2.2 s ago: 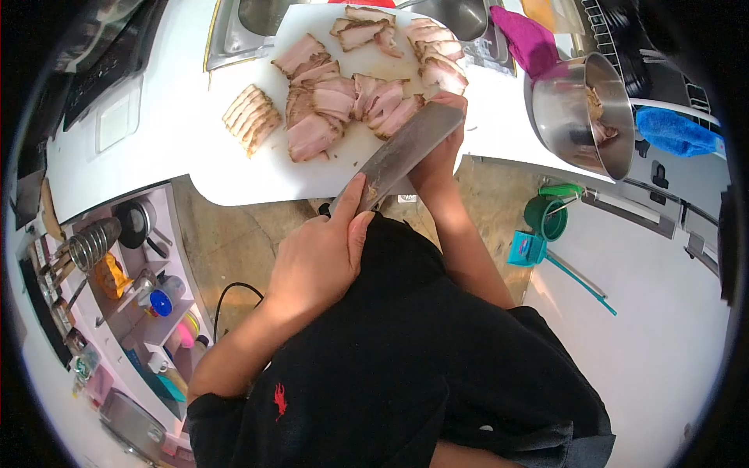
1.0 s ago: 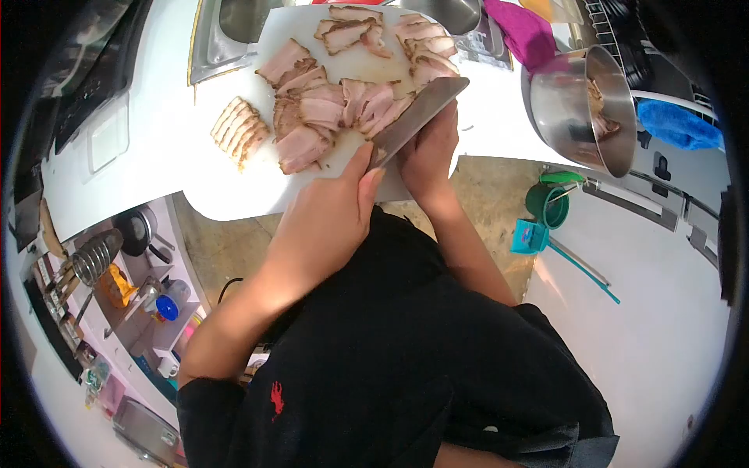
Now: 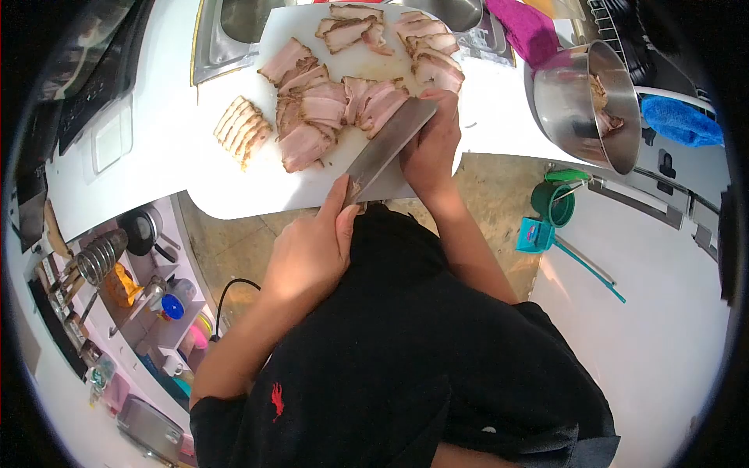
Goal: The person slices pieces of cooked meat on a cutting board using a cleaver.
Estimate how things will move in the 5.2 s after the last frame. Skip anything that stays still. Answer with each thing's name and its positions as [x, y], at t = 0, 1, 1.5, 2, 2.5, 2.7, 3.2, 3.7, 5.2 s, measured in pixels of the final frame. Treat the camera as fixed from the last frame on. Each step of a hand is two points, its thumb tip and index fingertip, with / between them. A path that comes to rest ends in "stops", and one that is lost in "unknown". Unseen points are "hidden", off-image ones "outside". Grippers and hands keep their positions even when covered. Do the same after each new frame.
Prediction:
steel cleaver: [383, 150] [390, 131] [391, 160] [393, 155] [408, 135] [425, 116] [409, 130] [411, 122] [370, 150]
chunk of cooked pork: hidden [398, 140] hidden hidden hidden hidden [427, 144] [421, 139] [415, 133]
left hand: [350, 203]/[339, 176] [371, 185]/[358, 169] [358, 224]/[352, 193] [361, 218]/[346, 187] [371, 186]/[359, 168] [393, 162]/[373, 155] [372, 178]/[363, 156] [370, 167]/[364, 150] [342, 193]/[332, 190]
right hand: [407, 109]/[423, 92] [418, 108]/[421, 102] [403, 117]/[417, 108] [403, 121]/[414, 111] [399, 113]/[422, 89] [400, 105]/[426, 78] [396, 143]/[427, 105] [394, 143]/[426, 110] [391, 147]/[425, 112]

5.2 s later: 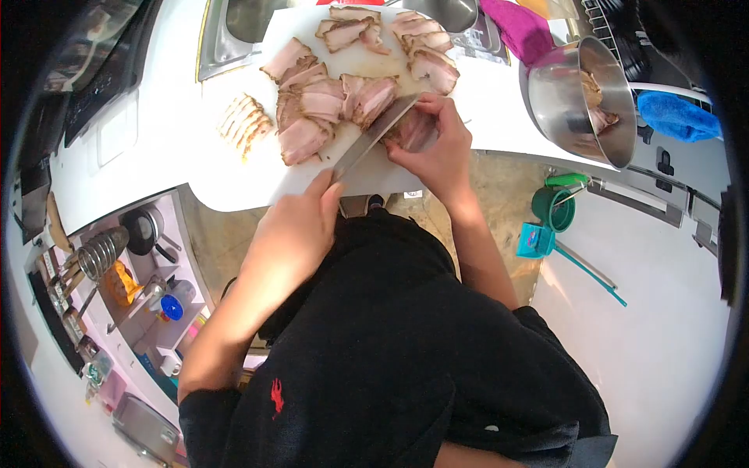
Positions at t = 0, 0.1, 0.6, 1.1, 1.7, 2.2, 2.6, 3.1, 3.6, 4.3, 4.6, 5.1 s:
steel cleaver: [366, 143] [362, 147] [384, 139] [390, 158] [392, 147] [414, 119] [402, 132] [386, 147] [383, 147] [392, 140] [406, 122] [416, 112]
chunk of cooked pork: [411, 128] [409, 129] [416, 132] [431, 153] [427, 146] [423, 140] [424, 140] [424, 140] [422, 139] [423, 137] stops
left hand: [338, 183]/[329, 182] [325, 191]/[318, 193] [346, 200]/[345, 177] [361, 221]/[337, 186] [357, 201]/[337, 177] [375, 162]/[366, 152] [369, 175]/[354, 171] [354, 197]/[334, 190] [351, 192]/[335, 182] [361, 185]/[343, 179] [378, 163]/[357, 165] [389, 152]/[373, 152]

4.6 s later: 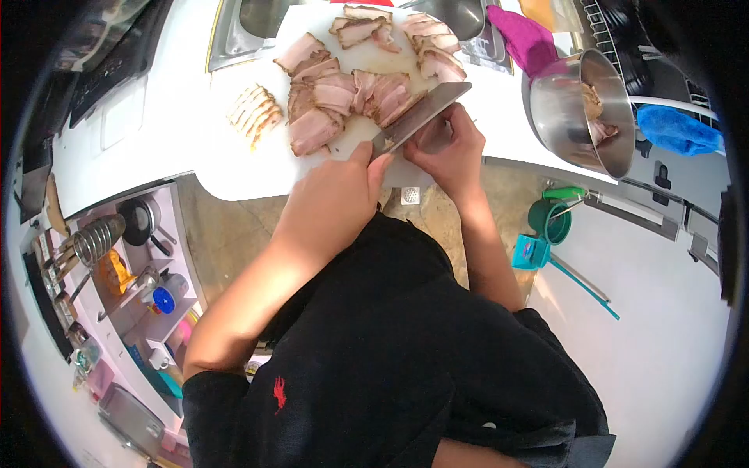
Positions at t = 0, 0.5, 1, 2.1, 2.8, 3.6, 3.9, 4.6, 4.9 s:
steel cleaver: [413, 122] [423, 113] [409, 123] [367, 145] [424, 95] [403, 164] [402, 161] [438, 111] [400, 151]
chunk of cooked pork: [431, 135] [431, 135] [430, 134] [422, 132] [424, 135] [442, 159] [442, 154] [438, 142] [435, 144]
left hand: [384, 159]/[363, 161] [395, 149]/[379, 149] [378, 157]/[363, 165] [334, 184]/[329, 187] [399, 136]/[397, 128] [376, 221]/[369, 179] [378, 214]/[366, 176] [403, 153]/[397, 144] [365, 205]/[355, 186]

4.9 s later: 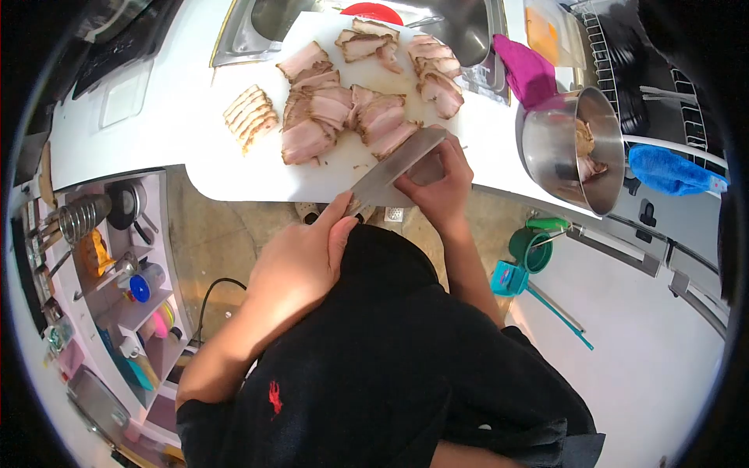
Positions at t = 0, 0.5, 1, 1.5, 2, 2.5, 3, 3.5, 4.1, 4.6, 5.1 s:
steel cleaver: [389, 172] [415, 149] [421, 142] [404, 158] [389, 169] [379, 172] [393, 156] [401, 143] [394, 189] [395, 184] [411, 165]
chunk of cooked pork: [424, 167] [423, 167] [425, 166] [425, 169] [426, 169] [423, 166] [419, 164] [415, 157] [424, 171] [432, 183] [430, 177]
left hand: [348, 222]/[340, 201] [380, 188]/[371, 175] [392, 179]/[377, 169] [368, 198]/[359, 177] [351, 217]/[340, 194] [343, 217]/[326, 210] [358, 192]/[350, 188] [373, 195]/[364, 181] [362, 244]/[358, 203] [362, 237]/[354, 200] [377, 211]/[368, 184]

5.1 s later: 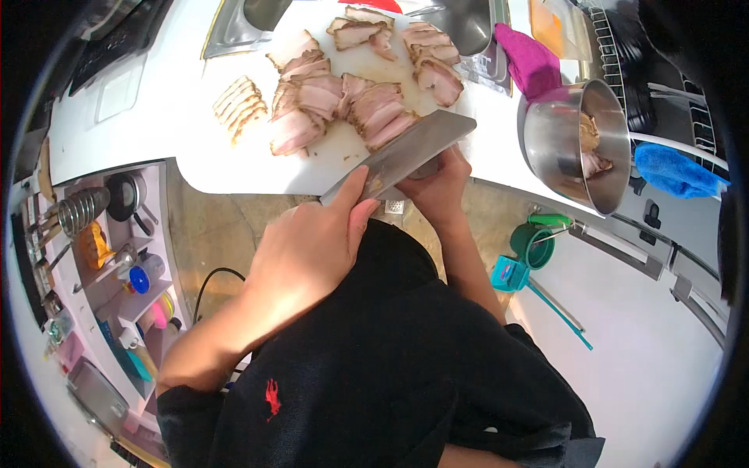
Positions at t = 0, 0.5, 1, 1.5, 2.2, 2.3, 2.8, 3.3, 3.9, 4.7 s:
steel cleaver: [400, 156] [389, 162] [405, 146] [417, 132] [412, 140] [394, 151] [411, 138] [421, 125] [363, 136] [187, 152]
chunk of cooked pork: [424, 168] [422, 165] [421, 162] [418, 160] [417, 163] [419, 162] [417, 161] [417, 162] [417, 165] [391, 173]
left hand: [363, 205]/[356, 176] [351, 214]/[342, 192] [367, 192]/[358, 171] [382, 172]/[375, 157] [377, 181]/[368, 158] [360, 201]/[344, 186] [381, 177]/[365, 164] [398, 162]/[383, 147] [323, 159]/[320, 185] [157, 212]/[215, 218]
right hand: [387, 170]/[414, 121] [389, 165]/[413, 128] [387, 164]/[412, 128] [389, 163]/[410, 128] [387, 163]/[412, 128] [388, 164]/[412, 129] [389, 161]/[414, 132] [389, 164]/[413, 136] [400, 172]/[434, 142] [382, 132]/[369, 84]

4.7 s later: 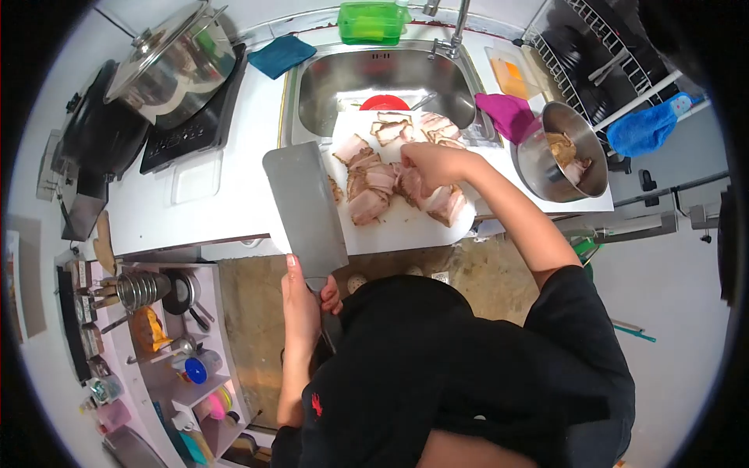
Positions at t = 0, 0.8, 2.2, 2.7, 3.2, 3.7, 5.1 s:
steel cleaver: [307, 211] [328, 200] [379, 198] [444, 209] [419, 204] [426, 200] [443, 183]
bunch of pork slices: [411, 183] [392, 133] [409, 154] stops
left hand: [283, 250]/[325, 260] [304, 241]/[339, 275] [351, 240]/[371, 257] [419, 243]/[418, 229] [398, 239]/[399, 235] [410, 239]/[409, 233] [427, 216]/[426, 225]
right hand: [425, 197]/[408, 166] [392, 131]/[408, 125] [452, 184]/[460, 166] [440, 219]/[457, 191] [453, 187]/[446, 174] [447, 201]/[454, 186] [445, 201]/[446, 191]

